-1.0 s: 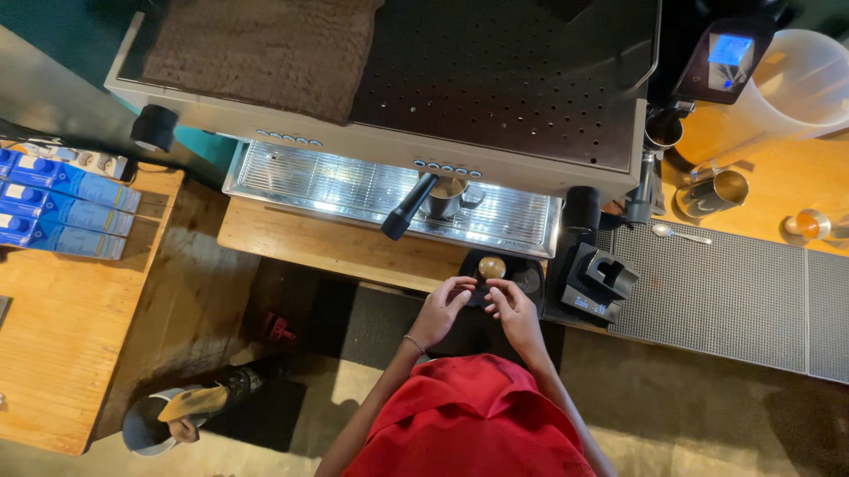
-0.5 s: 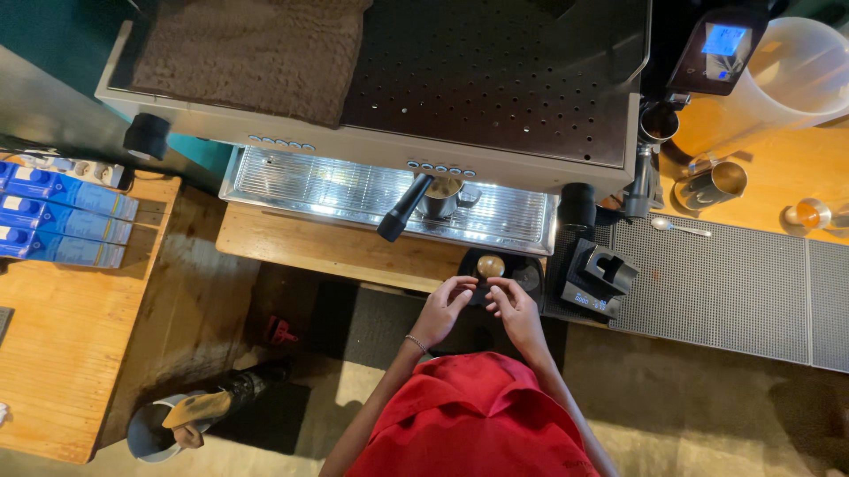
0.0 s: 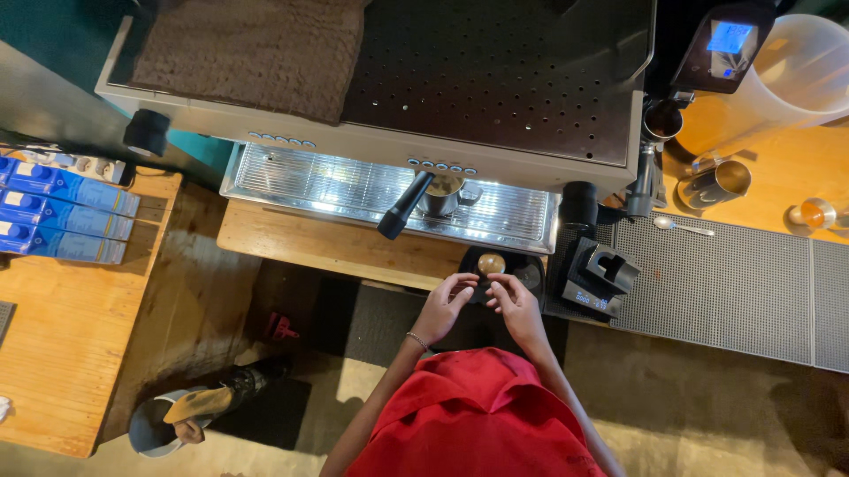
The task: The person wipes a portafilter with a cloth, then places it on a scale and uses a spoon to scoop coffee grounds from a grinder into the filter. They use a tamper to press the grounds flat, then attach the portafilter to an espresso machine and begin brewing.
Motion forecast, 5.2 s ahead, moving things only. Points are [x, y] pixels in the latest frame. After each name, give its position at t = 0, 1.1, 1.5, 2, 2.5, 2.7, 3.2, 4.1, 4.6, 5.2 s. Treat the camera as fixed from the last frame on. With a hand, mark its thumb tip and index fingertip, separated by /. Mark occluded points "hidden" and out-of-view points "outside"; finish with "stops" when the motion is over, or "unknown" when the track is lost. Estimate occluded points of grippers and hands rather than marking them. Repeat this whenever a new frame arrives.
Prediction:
left hand: [473, 288]/[479, 278] [477, 285]/[485, 276] [478, 282]/[485, 273] [479, 279]/[486, 269] [476, 276]/[484, 267] [474, 277]/[482, 266] [469, 276]/[477, 265] [453, 268]/[459, 257] [430, 236]/[408, 218] [441, 210]/[411, 174]
right hand: [494, 284]/[489, 277] [497, 284]/[491, 276] [497, 281]/[491, 273] [497, 277]/[491, 269] [498, 273]/[492, 265] [496, 273]/[490, 265] [490, 273]/[484, 266] [482, 267]/[477, 261] [478, 227]/[489, 207] [475, 201]/[475, 191]

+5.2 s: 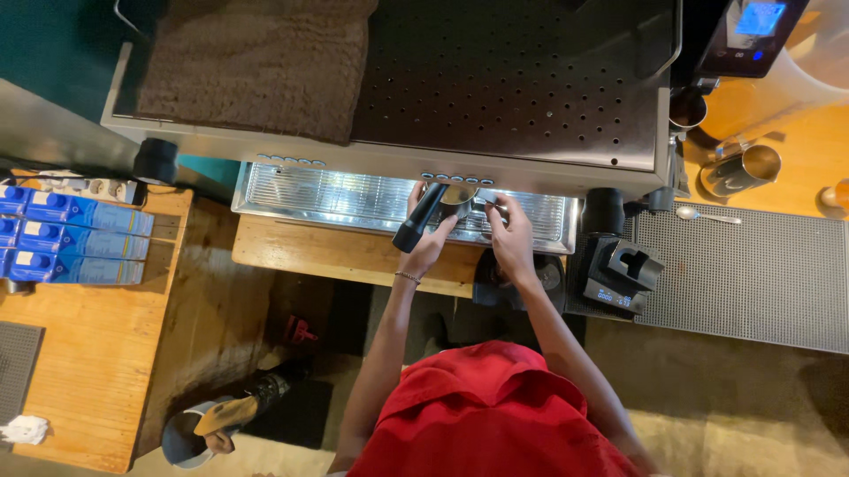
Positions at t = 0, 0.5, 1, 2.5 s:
stainless steel pitcher with espresso: [456, 201] [489, 209] [530, 214] [506, 213]
left hand: [455, 218]/[421, 182] [489, 230]/[461, 185] [526, 237]/[502, 190] [390, 255]/[378, 224]
right hand: [489, 206]/[488, 195] [529, 209]/[528, 201] [569, 231]/[563, 236] [439, 216]/[434, 213]

